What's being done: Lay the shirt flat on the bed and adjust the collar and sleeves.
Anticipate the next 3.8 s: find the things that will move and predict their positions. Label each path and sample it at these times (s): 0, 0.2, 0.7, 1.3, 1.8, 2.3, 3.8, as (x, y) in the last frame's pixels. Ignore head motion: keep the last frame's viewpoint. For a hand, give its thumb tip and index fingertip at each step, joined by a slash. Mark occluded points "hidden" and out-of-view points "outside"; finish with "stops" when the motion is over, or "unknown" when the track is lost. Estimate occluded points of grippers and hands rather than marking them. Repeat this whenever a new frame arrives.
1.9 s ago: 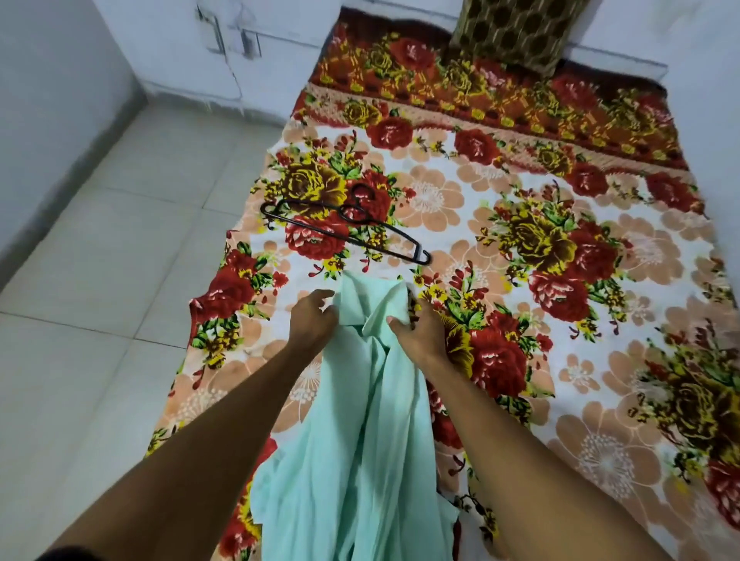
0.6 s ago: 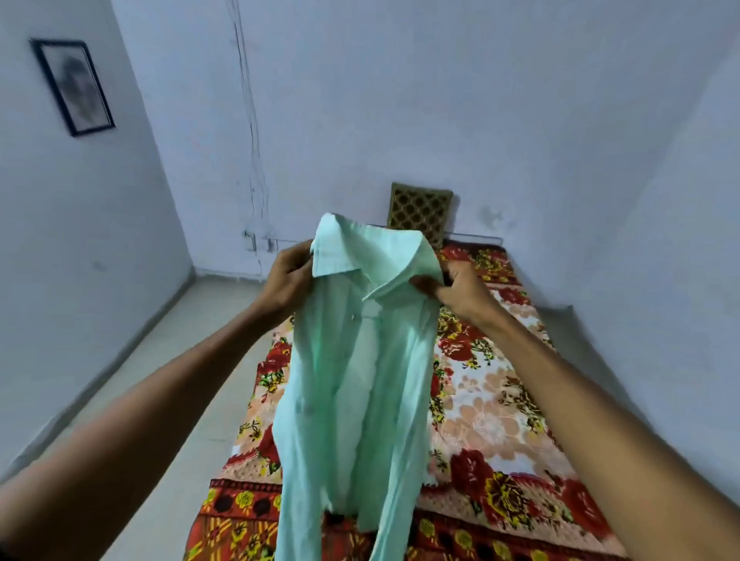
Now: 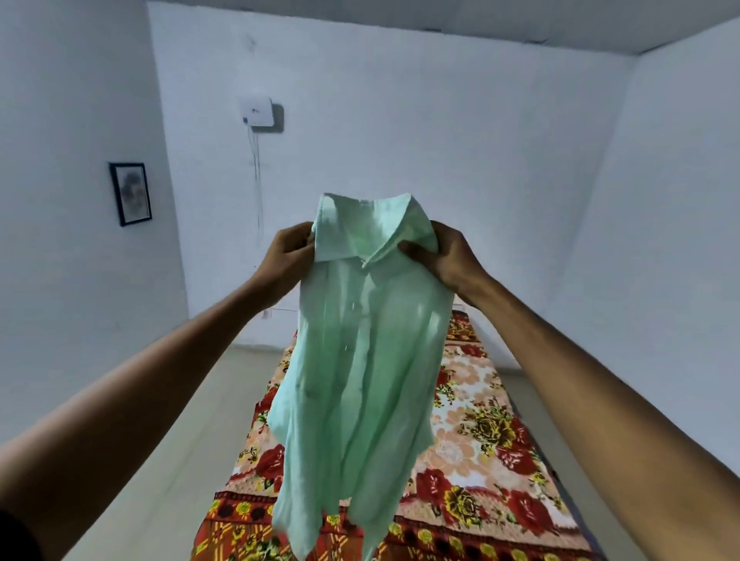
mint green button-up shirt: (361, 370) (397, 410) (414, 529) (362, 465) (356, 435) (350, 456) (346, 467)
left hand: (322, 244)/(333, 248) (330, 249)/(345, 246) (344, 319)/(355, 316) (340, 367)/(346, 368) (340, 357)/(339, 363) (333, 391)/(330, 395) (322, 424)/(319, 431)
right hand: (405, 246)/(408, 241) (407, 266)/(420, 266) (418, 326)/(430, 331) (380, 371)/(392, 370) (366, 359)/(375, 363) (359, 391)/(371, 388) (338, 424)/(329, 413)

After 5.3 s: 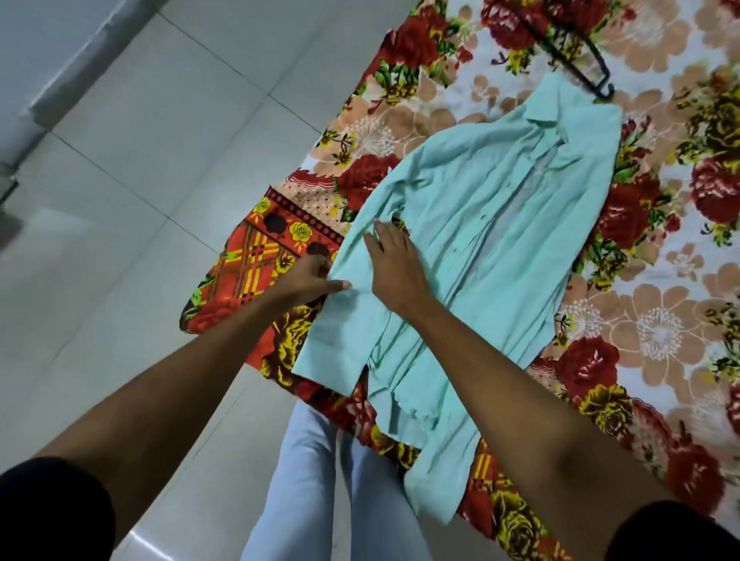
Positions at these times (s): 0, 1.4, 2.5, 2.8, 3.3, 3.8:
left hand: (350, 283)/(334, 282) (310, 268)/(312, 252) (320, 291)/(321, 279) (309, 290)/(307, 282) (362, 278)/(355, 226) (523, 230)/(537, 199)
right hand: (380, 269)/(375, 236) (344, 259)/(342, 253) (328, 302)/(325, 293) (336, 311)/(342, 308) (405, 262)/(418, 245) (568, 219)/(578, 201)

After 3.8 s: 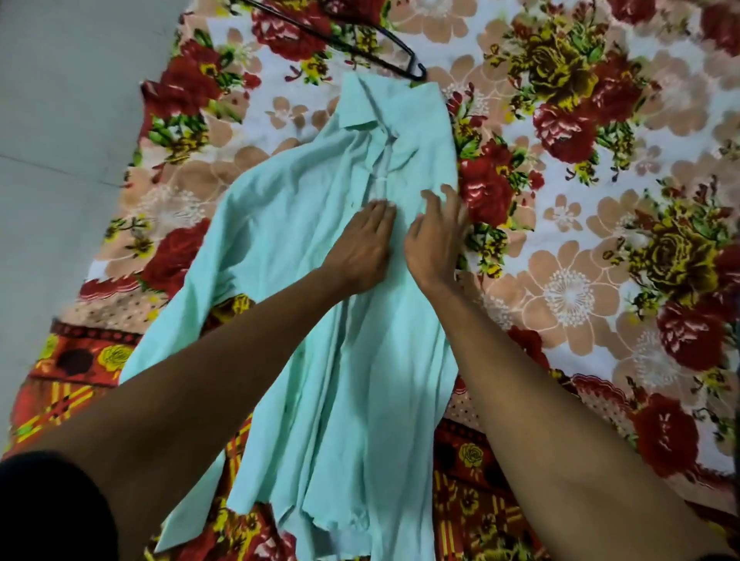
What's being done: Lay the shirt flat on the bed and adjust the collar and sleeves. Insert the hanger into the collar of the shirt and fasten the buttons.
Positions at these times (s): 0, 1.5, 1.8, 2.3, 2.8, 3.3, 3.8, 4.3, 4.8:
mint green button-up shirt: (341, 307) (357, 281) (355, 280) (356, 286) (368, 294) (373, 299) (382, 311) (386, 311) (374, 308)
left hand: (384, 250)/(386, 210) (422, 281)/(459, 256) (423, 292)/(442, 262) (455, 346)/(436, 288) (488, 350)/(474, 355) (491, 416)/(481, 449) (530, 422)/(526, 429) (503, 393)/(492, 404) (473, 366)/(458, 362)
right hand: (425, 220)/(428, 198) (456, 320)/(459, 320) (501, 320)/(499, 316) (521, 338)/(513, 339) (520, 383)/(517, 377) (489, 428)/(498, 436) (540, 439)/(509, 445) (536, 479)/(525, 465) (517, 412)/(539, 393)

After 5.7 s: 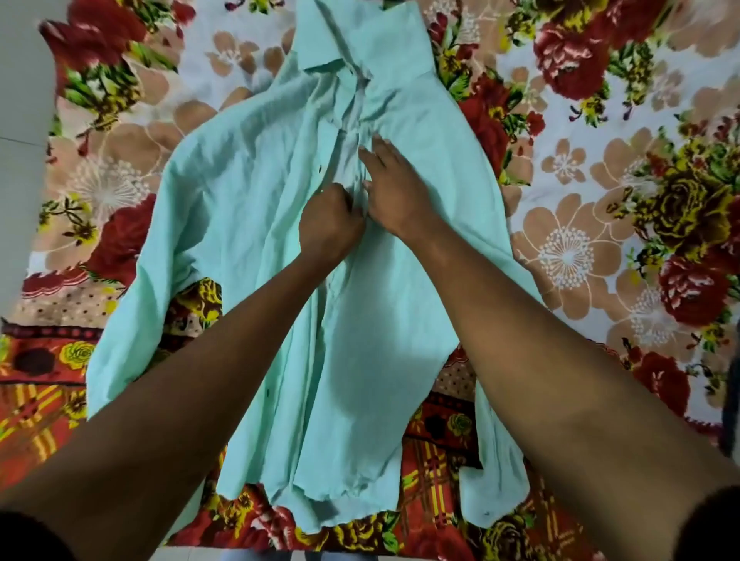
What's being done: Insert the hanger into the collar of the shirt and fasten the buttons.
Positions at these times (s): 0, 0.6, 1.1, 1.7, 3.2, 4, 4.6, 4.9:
mint green button-up shirt: (330, 266) (332, 271) (332, 278) (326, 278) (329, 277) (326, 279) (334, 276) (333, 295)
left hand: (351, 206)/(344, 209) (354, 307)/(335, 318) (369, 447)/(339, 443) (331, 465)/(287, 486) (256, 315)/(261, 275) (272, 410)/(280, 354) (274, 329)/(275, 290) (278, 188)/(265, 166)
right hand: (369, 183)/(365, 148) (358, 244)/(357, 217) (360, 310)/(367, 271) (342, 329)/(351, 309) (266, 364)/(262, 354) (281, 465)/(299, 441) (300, 306)/(313, 279) (306, 163)/(317, 139)

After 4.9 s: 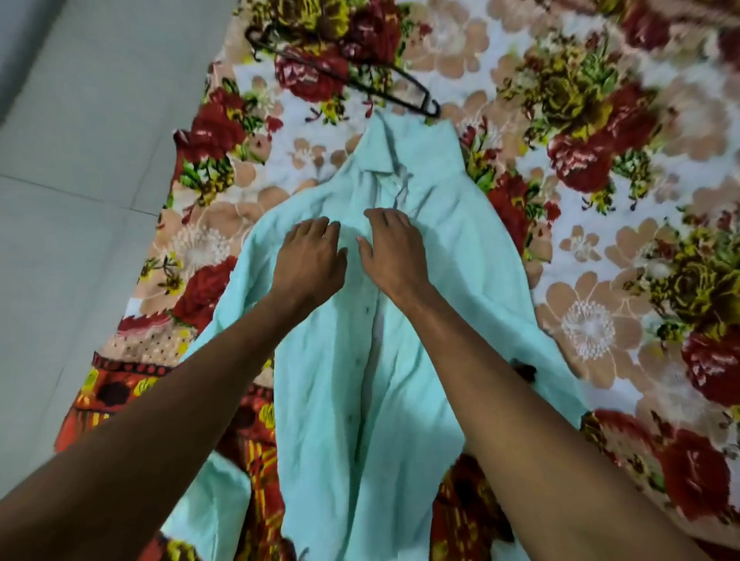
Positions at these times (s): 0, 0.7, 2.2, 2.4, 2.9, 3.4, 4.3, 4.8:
mint green button-up shirt: (372, 347) (386, 258) (382, 308) (385, 307) (386, 302) (385, 302) (381, 303) (394, 301)
black plastic hanger: (346, 69) (345, 49) outside (458, 41) (469, 168) (418, 178) (413, 150) (409, 152)
left hand: (338, 254)/(328, 236) (359, 119)/(338, 91) (360, 136)/(355, 154) (358, 132)/(353, 138) (335, 109)/(335, 123) (403, 127)/(399, 124) (420, 182)/(423, 124) (407, 185)/(417, 129)
right hand: (363, 236)/(372, 217) (359, 91)/(389, 56) (501, 48)/(559, 31) (459, 113)/(502, 66) (482, 207)/(507, 160) (420, 203)/(434, 153) (419, 182)/(428, 183) (504, 171)/(498, 170)

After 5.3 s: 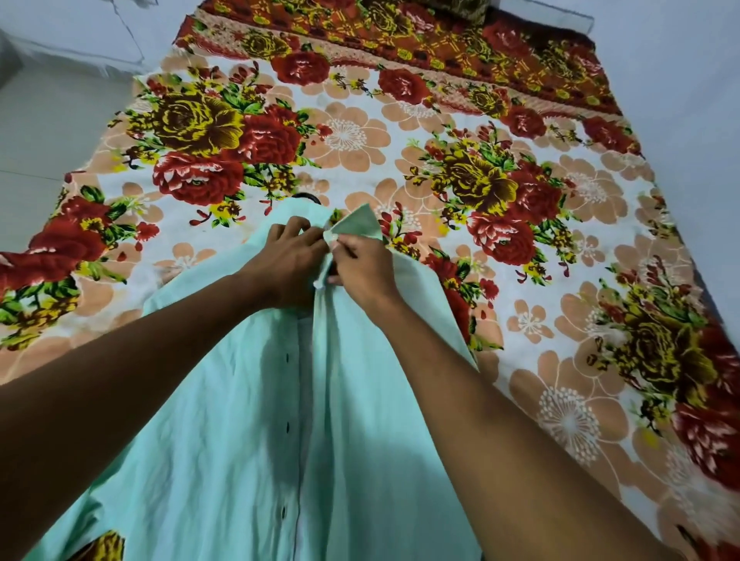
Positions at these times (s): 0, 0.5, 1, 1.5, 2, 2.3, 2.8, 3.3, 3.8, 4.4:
mint green button-up shirt: (303, 451) (294, 480) (290, 524) outside outside outside outside outside outside outside
black plastic hanger: (303, 249) (293, 280) hidden hidden hidden hidden hidden hidden hidden hidden
left hand: (321, 299)/(324, 250) (284, 414)/(289, 401) outside outside outside outside outside outside outside outside
right hand: (335, 248)/(333, 257) (313, 409)/(301, 388) outside outside outside outside outside outside outside outside

